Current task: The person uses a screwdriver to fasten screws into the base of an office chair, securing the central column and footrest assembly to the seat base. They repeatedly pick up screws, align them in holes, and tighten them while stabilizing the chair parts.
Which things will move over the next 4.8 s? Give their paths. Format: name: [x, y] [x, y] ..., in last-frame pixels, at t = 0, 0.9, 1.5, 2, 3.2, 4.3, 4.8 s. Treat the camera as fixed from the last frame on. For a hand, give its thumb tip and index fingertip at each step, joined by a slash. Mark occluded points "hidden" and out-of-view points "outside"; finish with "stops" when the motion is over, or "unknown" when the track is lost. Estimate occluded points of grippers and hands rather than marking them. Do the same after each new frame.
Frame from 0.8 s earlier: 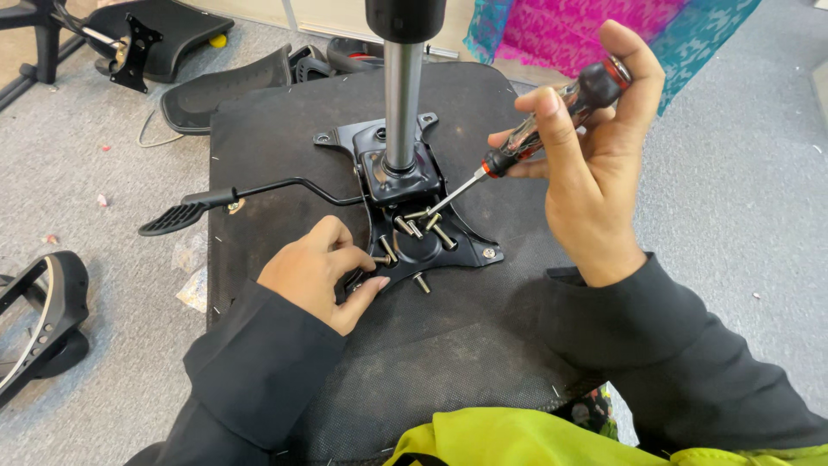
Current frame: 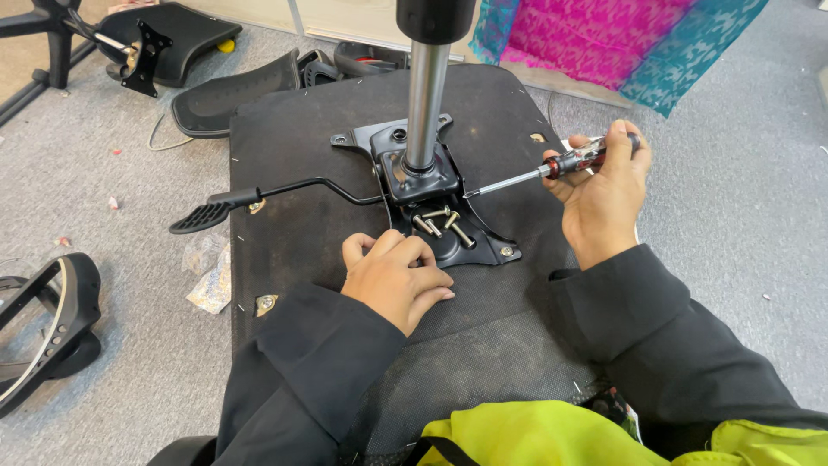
red and black screwdriver: [569, 162] [566, 179] [587, 180] [596, 183] [590, 197] [538, 196] [597, 109]
left hand: [449, 296]/[446, 285] [453, 296]/[460, 283] [516, 264]/[511, 253] [512, 260]/[508, 252] [510, 260]/[507, 238] [481, 244]/[482, 224] [402, 217]/[408, 191]
right hand: [624, 128]/[620, 125] [620, 144]/[630, 130] [590, 153]/[629, 114] [604, 154]/[638, 119] [588, 182]/[620, 130] [514, 176]/[521, 123] [606, 72]/[648, 15]

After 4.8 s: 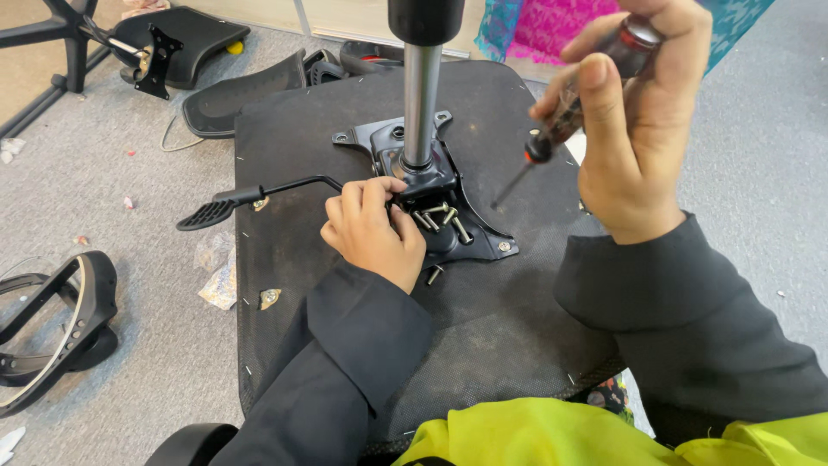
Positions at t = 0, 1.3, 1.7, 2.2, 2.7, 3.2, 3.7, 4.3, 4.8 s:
red and black screwdriver: [576, 106] [466, 223] [458, 219] [465, 227] [460, 221] [457, 210] [457, 215] [517, 160] [503, 137]
silver screw: [437, 208] [437, 208] [437, 208] [432, 211] [431, 212] [430, 216] [444, 187] [461, 147] [454, 118]
left hand: [395, 215]/[400, 189] [433, 230]/[413, 213] [432, 233]/[422, 216] [429, 236]/[419, 218] [431, 237]/[419, 218] [419, 238]/[416, 222] [415, 211]/[389, 182] [376, 103]/[388, 92] [424, 127]/[409, 105]
right hand: [583, 69]/[623, 12] [451, 240]/[455, 216] [445, 229]/[443, 201] [446, 236]/[449, 209] [444, 228]/[449, 206] [443, 218]/[459, 218] [440, 227]/[456, 219] [459, 156]/[480, 157] [459, 105]/[460, 106]

